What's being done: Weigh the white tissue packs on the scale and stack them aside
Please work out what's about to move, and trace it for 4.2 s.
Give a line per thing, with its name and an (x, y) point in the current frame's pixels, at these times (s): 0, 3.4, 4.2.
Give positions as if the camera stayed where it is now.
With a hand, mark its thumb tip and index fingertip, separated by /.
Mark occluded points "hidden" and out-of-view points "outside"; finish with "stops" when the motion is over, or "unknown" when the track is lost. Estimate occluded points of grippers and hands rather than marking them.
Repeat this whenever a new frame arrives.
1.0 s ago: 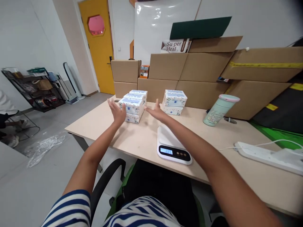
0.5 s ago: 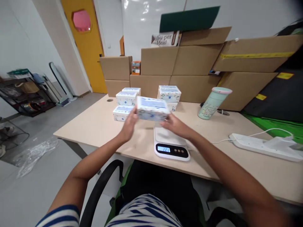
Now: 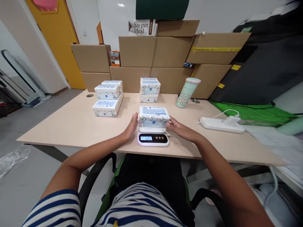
white tissue pack with blue print: (154, 117) (150, 104) (151, 102)
left hand: (131, 112)/(138, 108) (141, 99)/(142, 104) (103, 88)/(107, 88)
right hand: (165, 123)/(161, 113) (153, 107)/(155, 101) (149, 93)/(148, 95)

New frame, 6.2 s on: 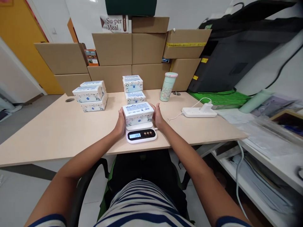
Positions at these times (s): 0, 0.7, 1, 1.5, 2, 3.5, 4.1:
right hand: (159, 100)/(145, 100) (162, 102)/(152, 100) (166, 104)/(155, 98) (164, 104)/(159, 99) (161, 105)/(159, 99) (159, 105)/(157, 100) (159, 106)/(155, 100)

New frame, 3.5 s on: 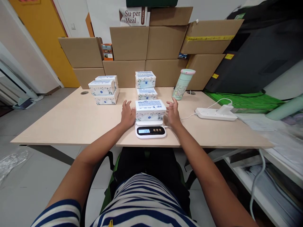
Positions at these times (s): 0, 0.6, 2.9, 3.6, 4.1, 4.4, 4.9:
white tissue pack with blue print: (150, 110) (150, 110) (146, 88) stops
left hand: (134, 107)/(131, 102) (133, 105)/(130, 102) (142, 86)/(134, 81) (139, 93)/(134, 84) (142, 94)/(134, 85) (122, 76)/(112, 69) (91, 85)/(94, 88)
right hand: (171, 103)/(169, 97) (171, 104)/(168, 98) (154, 89)/(152, 83) (154, 88)/(152, 84) (149, 91)/(150, 84) (148, 87)/(150, 75) (141, 90)/(142, 82)

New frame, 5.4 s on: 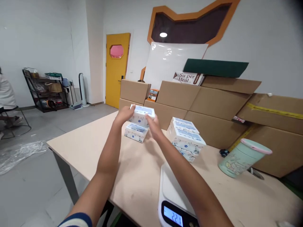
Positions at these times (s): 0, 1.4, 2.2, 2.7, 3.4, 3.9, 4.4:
white tissue pack with blue print: (142, 115) (189, 172) (189, 171) (188, 170) (188, 170) (192, 176) (200, 171)
white digital kitchen scale: (174, 199) (174, 199) (174, 199) (174, 199) (174, 199) (174, 199) (187, 207)
left hand: (136, 106)/(135, 114) (168, 150)/(168, 148) (173, 152)/(179, 153) (147, 133)/(151, 134) (141, 131)/(148, 134) (177, 157)/(177, 150) (185, 176)/(180, 167)
right hand: (144, 111)/(145, 109) (217, 176)/(208, 158) (250, 183)/(229, 167) (285, 202)/(247, 179) (275, 196)/(249, 180) (215, 185)/(211, 162) (213, 180)/(217, 162)

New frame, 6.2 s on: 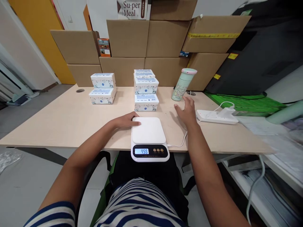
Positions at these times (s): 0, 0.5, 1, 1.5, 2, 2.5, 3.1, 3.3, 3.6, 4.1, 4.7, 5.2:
white tissue pack with blue print: (102, 96) (102, 96) (102, 96) (103, 99) (100, 113) (132, 114) (151, 121) stops
left hand: (142, 125)/(138, 120) (142, 126)/(140, 121) (111, 85)/(98, 85) (110, 92)/(103, 91) (104, 121)/(104, 103) (133, 125)/(136, 101) (123, 90)/(133, 91) (115, 97)/(127, 96) (122, 104)/(132, 102) (123, 105)/(135, 104) (130, 105)/(146, 108) (130, 105)/(146, 108)
right hand: (175, 105)/(181, 97) (172, 106)/(178, 99) (166, 107)/(170, 99) (168, 105)/(174, 96) (167, 105)/(173, 98) (167, 105)/(172, 98) (175, 97)/(166, 98) (177, 105)/(167, 106) (173, 106)/(171, 105) (172, 103)/(175, 95) (162, 108)/(163, 104) (162, 109)/(164, 102)

